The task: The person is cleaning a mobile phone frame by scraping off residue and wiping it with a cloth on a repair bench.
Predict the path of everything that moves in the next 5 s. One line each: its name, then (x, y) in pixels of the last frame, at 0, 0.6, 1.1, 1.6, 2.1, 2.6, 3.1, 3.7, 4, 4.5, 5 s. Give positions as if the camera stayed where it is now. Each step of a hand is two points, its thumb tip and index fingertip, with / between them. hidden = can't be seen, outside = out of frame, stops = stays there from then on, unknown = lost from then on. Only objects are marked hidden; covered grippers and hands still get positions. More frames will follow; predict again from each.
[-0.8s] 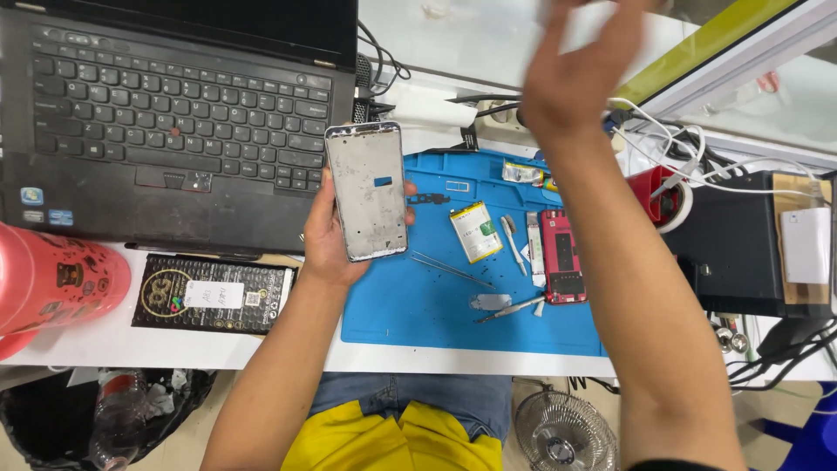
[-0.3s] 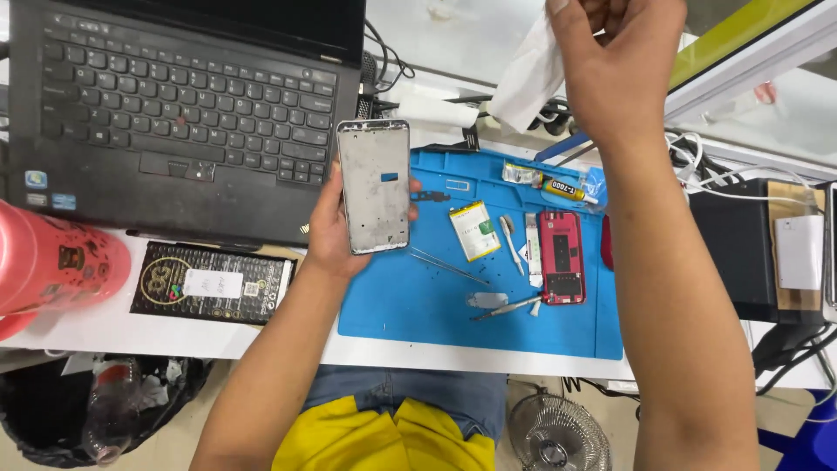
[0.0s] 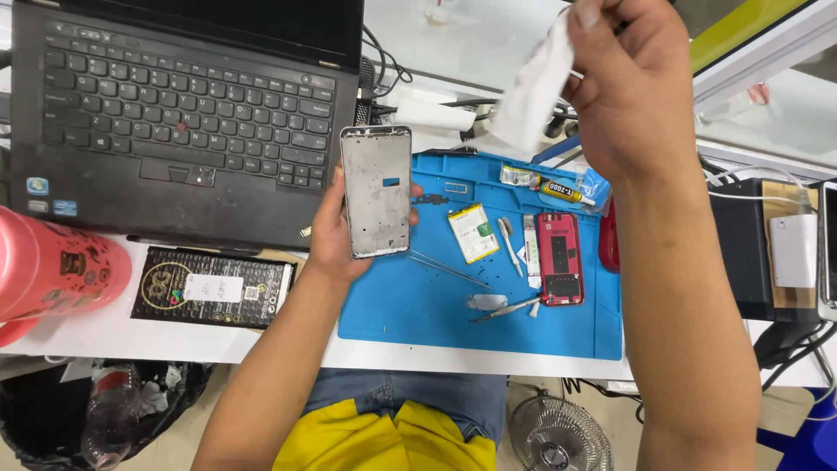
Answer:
silver phone frame: (377, 191) (406, 226) (404, 222) (396, 219) (417, 233) (404, 223) (411, 227) (417, 230) (421, 233) (422, 221) (421, 225)
white tissue cloth: (535, 85) (522, 193) (485, 193) (454, 204) (489, 212) (487, 229) (489, 210) (489, 220) (497, 214) (508, 225) (498, 243)
left hand: (336, 169)/(396, 154) (375, 194)/(428, 186) (368, 196)/(427, 193) (359, 184)/(423, 179) (383, 193)/(451, 199) (370, 183)/(445, 186) (379, 203)/(439, 205) (389, 204)/(447, 212) (396, 208)/(448, 225) (401, 201)/(435, 165) (401, 208)/(437, 173)
right hand: (578, 11)/(570, 22) (570, 125)/(553, 130) (526, 197)/(510, 158) (463, 229)/(449, 221) (481, 214)/(506, 178) (469, 222)/(492, 224) (549, 213)/(502, 165) (488, 218)/(474, 229) (506, 208)/(489, 181) (501, 231)/(526, 251) (495, 239)/(497, 233)

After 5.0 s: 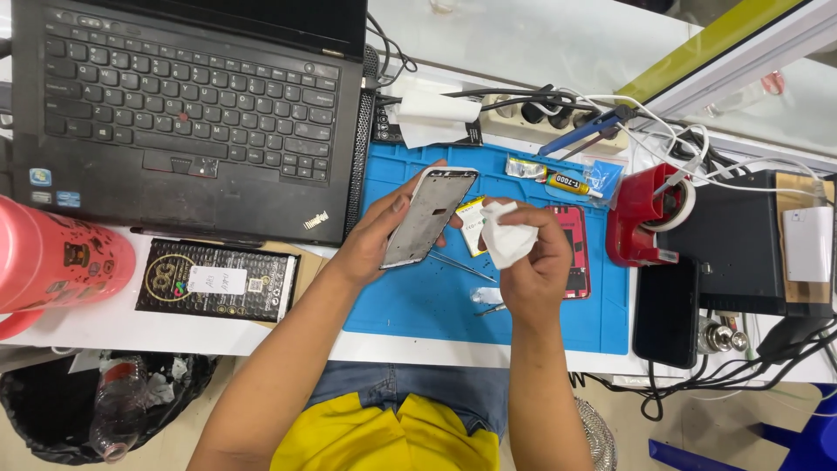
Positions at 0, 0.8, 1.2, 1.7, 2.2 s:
white tissue cloth: (506, 235) (526, 240) (497, 235) (488, 232) (491, 238)
left hand: (408, 201)/(444, 165) (411, 208)/(447, 172) (418, 212)/(454, 177) (421, 217)/(457, 186) (422, 216)/(461, 188)
right hand: (503, 232)/(505, 225) (519, 238)/(525, 225) (480, 225)/(494, 212) (475, 207)/(487, 197) (476, 203)/(481, 209)

